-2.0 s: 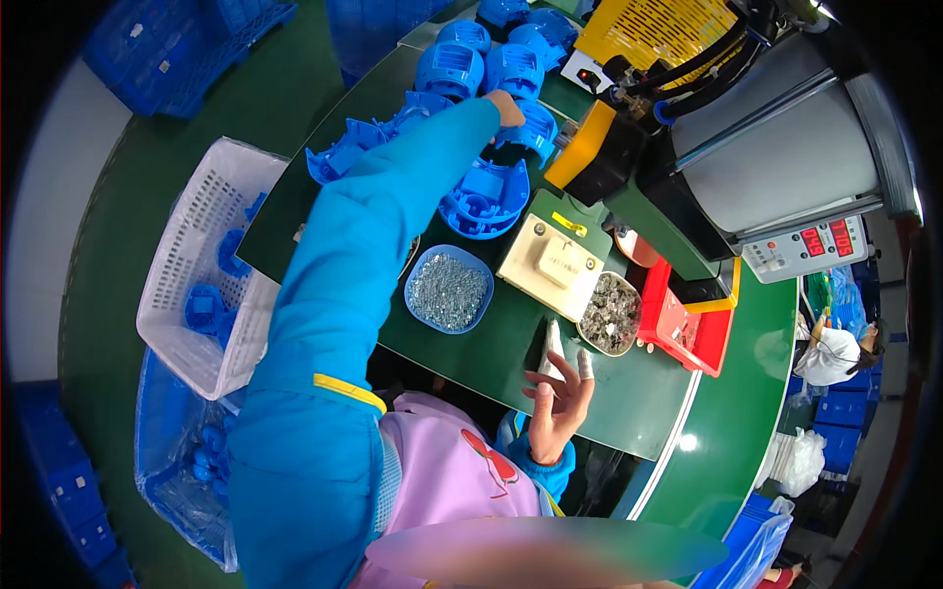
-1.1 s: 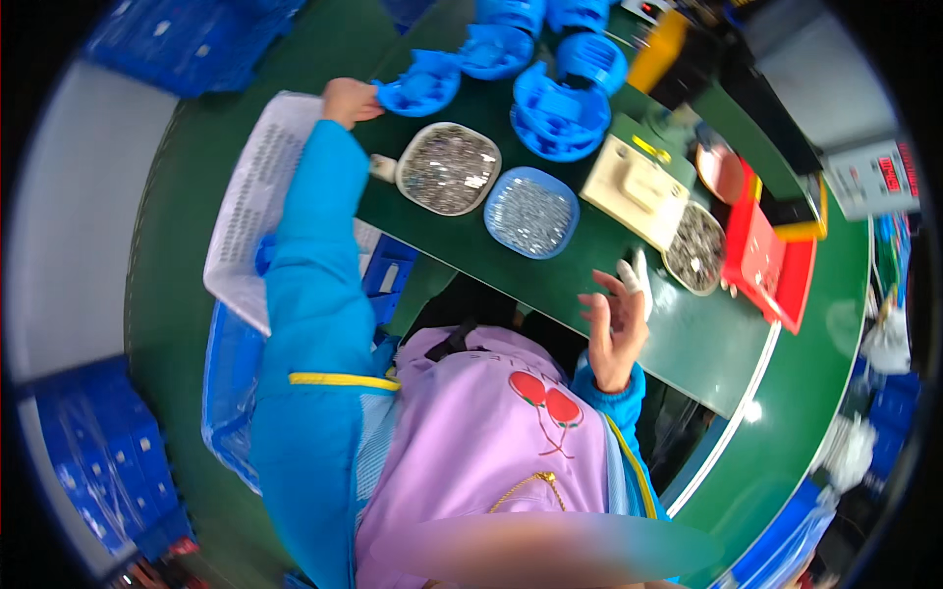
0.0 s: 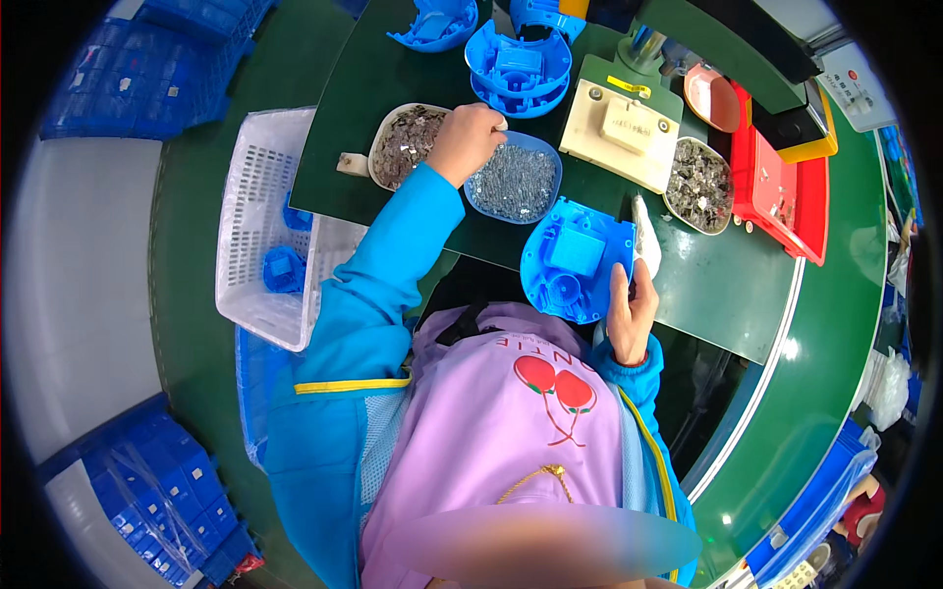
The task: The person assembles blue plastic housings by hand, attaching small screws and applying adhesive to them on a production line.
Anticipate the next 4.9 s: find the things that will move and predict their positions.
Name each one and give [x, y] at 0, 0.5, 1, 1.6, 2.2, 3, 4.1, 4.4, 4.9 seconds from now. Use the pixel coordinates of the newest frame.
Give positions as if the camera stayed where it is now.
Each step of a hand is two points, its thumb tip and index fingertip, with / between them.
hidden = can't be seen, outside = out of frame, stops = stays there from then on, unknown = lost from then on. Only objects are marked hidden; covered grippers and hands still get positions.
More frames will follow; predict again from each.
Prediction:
blue plastic housing: [576, 261] [577, 260] [574, 258] [579, 246] [582, 247] [577, 251] [619, 230] [619, 246] [615, 246]
left hand: [504, 136]/[502, 123] [502, 135]/[497, 133] [506, 143]/[505, 140] [576, 211]/[572, 202] [576, 206]/[576, 186] [582, 219]/[587, 196] [509, 152]/[519, 133] [515, 141]/[509, 124] [514, 144]/[506, 129]
right hand: [617, 266]/[617, 259] [620, 266]/[624, 249] [617, 261]/[624, 240] [609, 251]/[622, 234] [608, 261]/[625, 238] [611, 263]/[626, 244] [633, 249]/[668, 219] [640, 260]/[667, 235] [641, 254]/[659, 229]

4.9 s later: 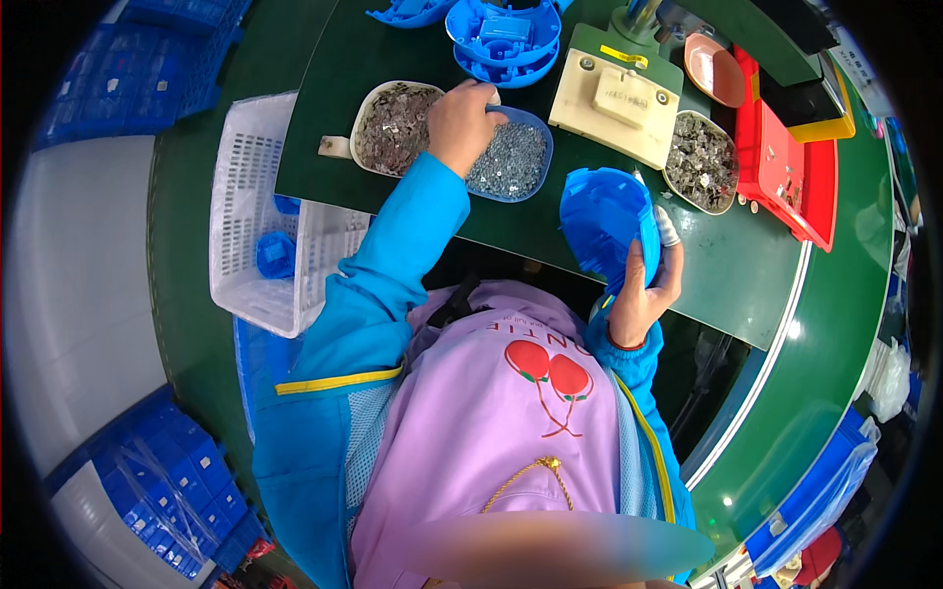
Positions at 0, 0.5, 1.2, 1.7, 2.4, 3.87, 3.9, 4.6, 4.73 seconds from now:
blue plastic housing: [609, 227] [596, 234] [584, 235] [578, 237] [584, 236] [642, 96] stops
left hand: [503, 118]/[493, 104] [495, 108]/[493, 104] [575, 196]/[571, 187] [579, 198]/[573, 159] [571, 193]/[577, 165] outside outside outside outside
right hand: [638, 234]/[658, 207] [649, 243]/[644, 218] [603, 241]/[610, 212] [601, 246]/[609, 215] [625, 235]/[610, 209] [804, 113]/[841, 123] [804, 113]/[841, 126] [806, 120]/[837, 125] [815, 153]/[827, 139]

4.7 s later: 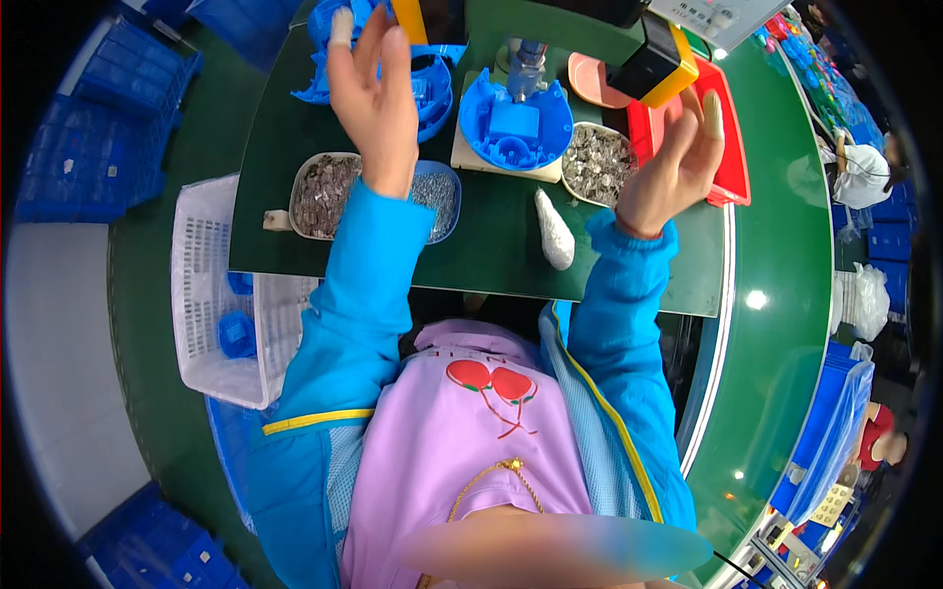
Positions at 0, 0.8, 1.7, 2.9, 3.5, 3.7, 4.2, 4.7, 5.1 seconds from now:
blue plastic housing: [516, 121] [523, 244] [512, 238] [542, 225] [539, 212] [550, 212] [483, 242] [498, 247] [504, 256]
bunch of small metal contact plates: hidden hidden hidden hidden hidden hidden hidden [601, 178] [614, 214]
small metal contact plate: hidden hidden hidden [475, 225] [497, 231] [510, 235] hidden hidden hidden
left hand: [395, 38]/[391, 16] [479, 277]/[519, 254] [347, 186]/[343, 185] [464, 223]/[468, 206] [497, 237]/[478, 206] [499, 238]/[478, 198] [449, 253]/[447, 217] [467, 259]/[458, 217] [478, 269]/[465, 226]
right hand: [681, 114]/[694, 97] [557, 230]/[554, 205] [554, 229]/[557, 198] [568, 228]/[598, 194] [532, 246]/[597, 208] [548, 241]/[618, 204] [606, 191]/[612, 165] [599, 177]/[599, 167] [609, 214]/[615, 204]

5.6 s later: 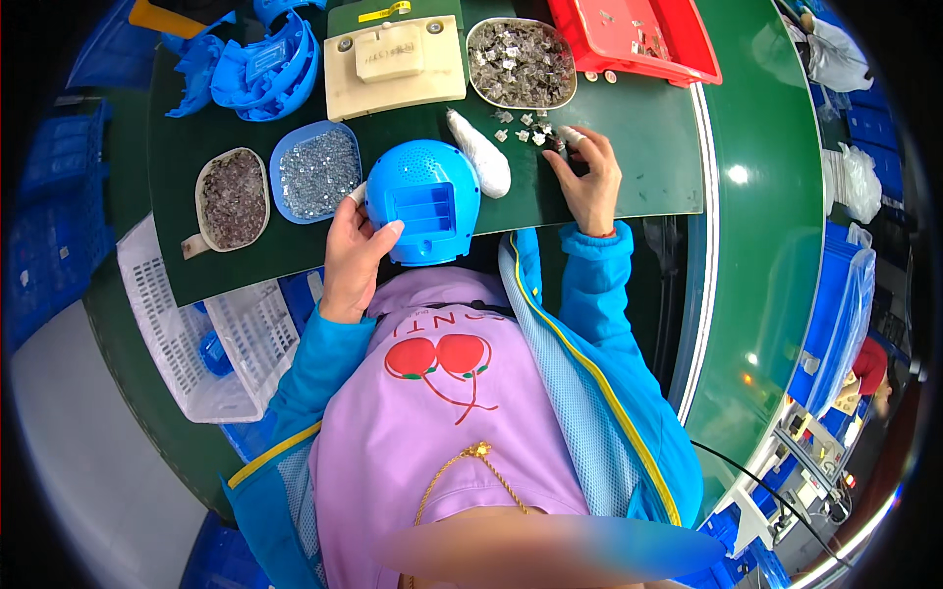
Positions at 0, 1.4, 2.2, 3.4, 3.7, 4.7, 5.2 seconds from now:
blue plastic housing: [423, 202] [351, 207] [361, 204] [348, 229] [141, 209] hidden hidden
blue plastic housing: [196, 74] [196, 74] [196, 74] [196, 74] [196, 74] [196, 74] [155, 116]
left hand: [397, 225]/[378, 181] [414, 227]/[338, 181] [398, 210]/[354, 167] [387, 234]/[343, 191] [196, 193]/[194, 152] [179, 66]/[160, 95] [149, 150]/[153, 136]
right hand: [552, 152]/[562, 133] [458, 189]/[460, 176] [506, 250]/[512, 162] [498, 200]/[477, 208] [469, 206]/[457, 211] [434, 212]/[435, 218] [412, 222]/[421, 225]

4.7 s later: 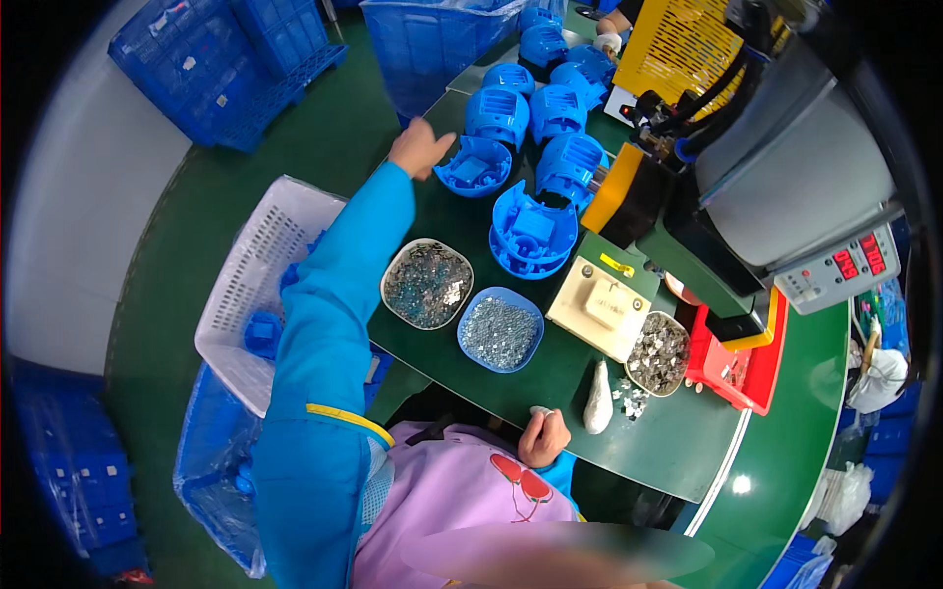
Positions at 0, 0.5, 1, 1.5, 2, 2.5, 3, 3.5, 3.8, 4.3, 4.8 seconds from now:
blue plastic housing: [474, 166] [437, 166] [537, 420] [556, 419] [577, 443] [574, 444] [562, 416] [550, 405] stops
left hand: [457, 137]/[422, 135] [389, 169]/[397, 161] [473, 362]/[483, 346] [468, 331]/[461, 312] [462, 304]/[461, 296] [472, 300]/[470, 295] [502, 317]/[505, 307] [535, 369]/[539, 363] [533, 373]/[535, 363] [535, 375]/[536, 362] [541, 381]/[547, 357]
right hand: [539, 411]/[536, 415] [525, 408]/[528, 414] [533, 410]/[550, 378] [554, 408]/[558, 388] [535, 406]/[546, 380] [536, 407]/[549, 381] [554, 413]/[564, 391] [561, 410]/[565, 387] [551, 414]/[565, 390] [546, 420]/[568, 393] [553, 424]/[572, 395]

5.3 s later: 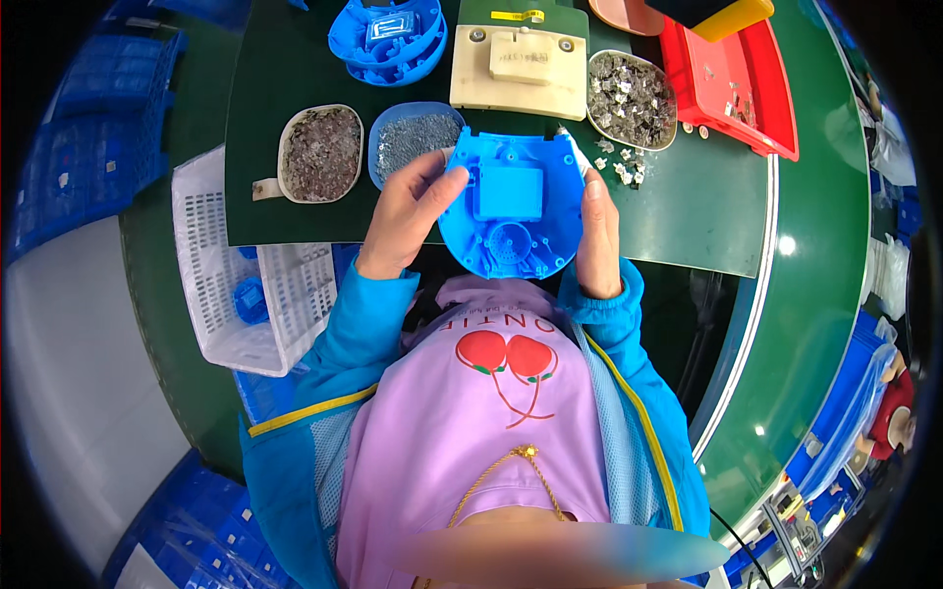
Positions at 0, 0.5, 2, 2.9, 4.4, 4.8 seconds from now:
blue plastic housing: [510, 205] [521, 139] [503, 197] [531, 55] [518, 54] [527, 132]
white cone-shaped adhesive bag: [578, 152] [578, 152] [654, 194] [540, 218] stops
left hand: [461, 172]/[474, 155] [447, 91]/[467, 87] [446, 164]/[458, 153] [470, 11]/[476, 18] [435, 14]/[438, 12] [463, 182]/[473, 108]
right hand: [593, 176]/[561, 160] [622, 127]/[598, 115] [671, 203]/[704, 176] [599, 73]/[595, 63] [644, 56]/[642, 53] [619, 135]/[598, 117]

